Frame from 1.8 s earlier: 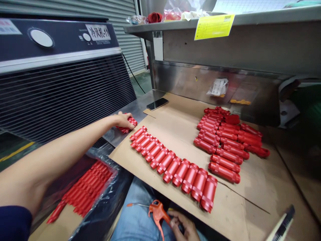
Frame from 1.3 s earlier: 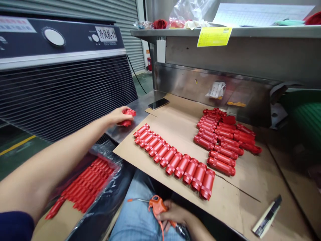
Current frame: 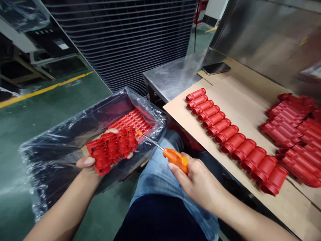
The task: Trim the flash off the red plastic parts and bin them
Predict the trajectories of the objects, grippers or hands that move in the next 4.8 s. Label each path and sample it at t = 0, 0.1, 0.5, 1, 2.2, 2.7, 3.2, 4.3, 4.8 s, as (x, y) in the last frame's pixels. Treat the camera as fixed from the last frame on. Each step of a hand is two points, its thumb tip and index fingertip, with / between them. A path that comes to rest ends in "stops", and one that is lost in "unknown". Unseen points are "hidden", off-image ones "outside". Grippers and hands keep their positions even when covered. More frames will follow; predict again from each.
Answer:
bunch of four red plastic parts: (119, 140) (110, 149) (109, 143) hidden (159, 146) (163, 147) (169, 155) (183, 171) (184, 171)
orange air blow gun: (175, 158) (175, 158) (172, 169) (173, 176) (186, 182) (194, 193) stops
right hand: (170, 164)/(179, 175) (170, 164)/(179, 174) (167, 175)/(176, 183) (168, 183)/(177, 191) (189, 166)/(186, 155) (194, 172)/(191, 162) outside (225, 232)/(232, 224) (220, 226)/(228, 223)

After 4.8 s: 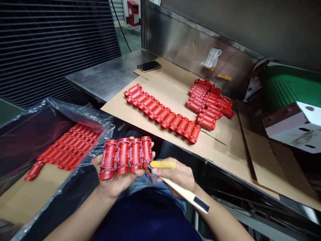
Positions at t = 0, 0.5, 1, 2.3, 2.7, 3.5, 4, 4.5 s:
bunch of four red plastic parts: (126, 156) (125, 157) (124, 159) (129, 156) (127, 156) (120, 161) (120, 161) (121, 158)
cream and black utility knife: (181, 191) (180, 190) (180, 188) (174, 202) (196, 178) (232, 163) (221, 145) (212, 139)
left hand: (99, 154)/(130, 135) (98, 149)/(130, 133) (96, 150)/(129, 133) (108, 151)/(137, 137) (104, 154)/(137, 136) (92, 162)/(130, 136) (92, 161)/(127, 138) (91, 159)/(131, 136)
right hand: (157, 178)/(153, 171) (156, 179)/(152, 172) (157, 178)/(151, 173) (153, 178)/(153, 180) (181, 149)/(175, 139) (215, 142)/(218, 137) (227, 139)/(226, 133) (179, 174)/(171, 169)

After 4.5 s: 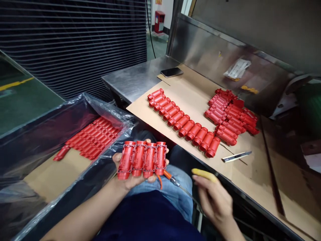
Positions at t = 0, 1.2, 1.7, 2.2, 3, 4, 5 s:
bunch of four red plastic parts: (142, 159) (143, 153) (149, 149) (149, 149) (158, 158) hidden (158, 159)
cream and black utility knife: (237, 157) (237, 157) (233, 159) (276, 202) (183, 211) (185, 210) (186, 211)
left hand: (118, 155)/(153, 138) (121, 149)/(148, 135) (133, 143)/(153, 135) (136, 141)/(152, 138) (142, 151)/(158, 154) unknown
right hand: (193, 186)/(186, 179) (176, 162)/(173, 161) (242, 160)/(233, 151) (233, 167)/(238, 166) (152, 189)/(151, 182) (154, 189)/(151, 182) (155, 191)/(151, 186)

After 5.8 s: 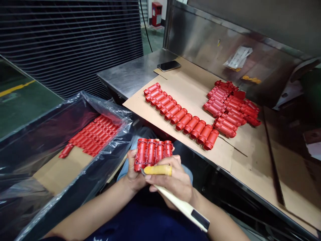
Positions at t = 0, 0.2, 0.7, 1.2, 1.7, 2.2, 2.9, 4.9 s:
bunch of four red plastic parts: (153, 153) (153, 153) (154, 154) (155, 154) (155, 155) (156, 155) (155, 155) (42, 139)
cream and black utility knife: (178, 202) (176, 199) (175, 199) (170, 213) (176, 190) (223, 196) (178, 206) hidden
left hand: (142, 148)/(145, 157) (142, 147)/(145, 158) (141, 148)/(150, 156) (143, 149)/(153, 150) (144, 147)/(158, 146) (140, 146)/(163, 139) (140, 150)/(151, 158) (48, 135)/(51, 132)
right hand: (150, 186)/(145, 178) (150, 183)/(144, 176) (149, 182)/(145, 176) (147, 180)/(143, 171) (170, 157)/(164, 149) (192, 168)/(190, 162) (151, 182)/(146, 180) unknown

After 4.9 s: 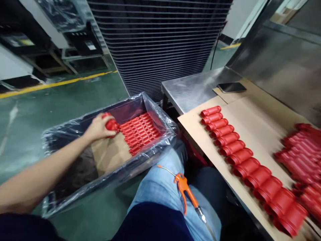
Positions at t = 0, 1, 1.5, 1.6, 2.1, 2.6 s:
bunch of four red plastic parts: (111, 124) (116, 135) stops
bunch of four red plastic parts: (217, 123) (217, 123) (217, 123) (217, 123) (217, 123) (207, 117)
left hand: (115, 122)/(117, 119) (124, 141)/(121, 136) unknown

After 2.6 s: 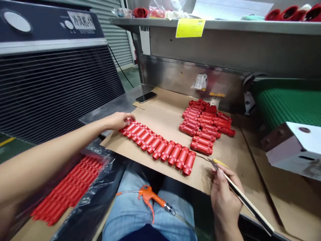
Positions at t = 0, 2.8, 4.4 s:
bunch of four red plastic parts: (133, 130) (131, 96) (125, 107)
cream and black utility knife: (241, 195) (233, 165) (233, 165)
left hand: (131, 122)/(136, 119) (134, 98)/(136, 89) (121, 106)/(132, 104)
right hand: (219, 169)/(218, 167) (194, 128)/(190, 125) (137, 127)/(123, 115)

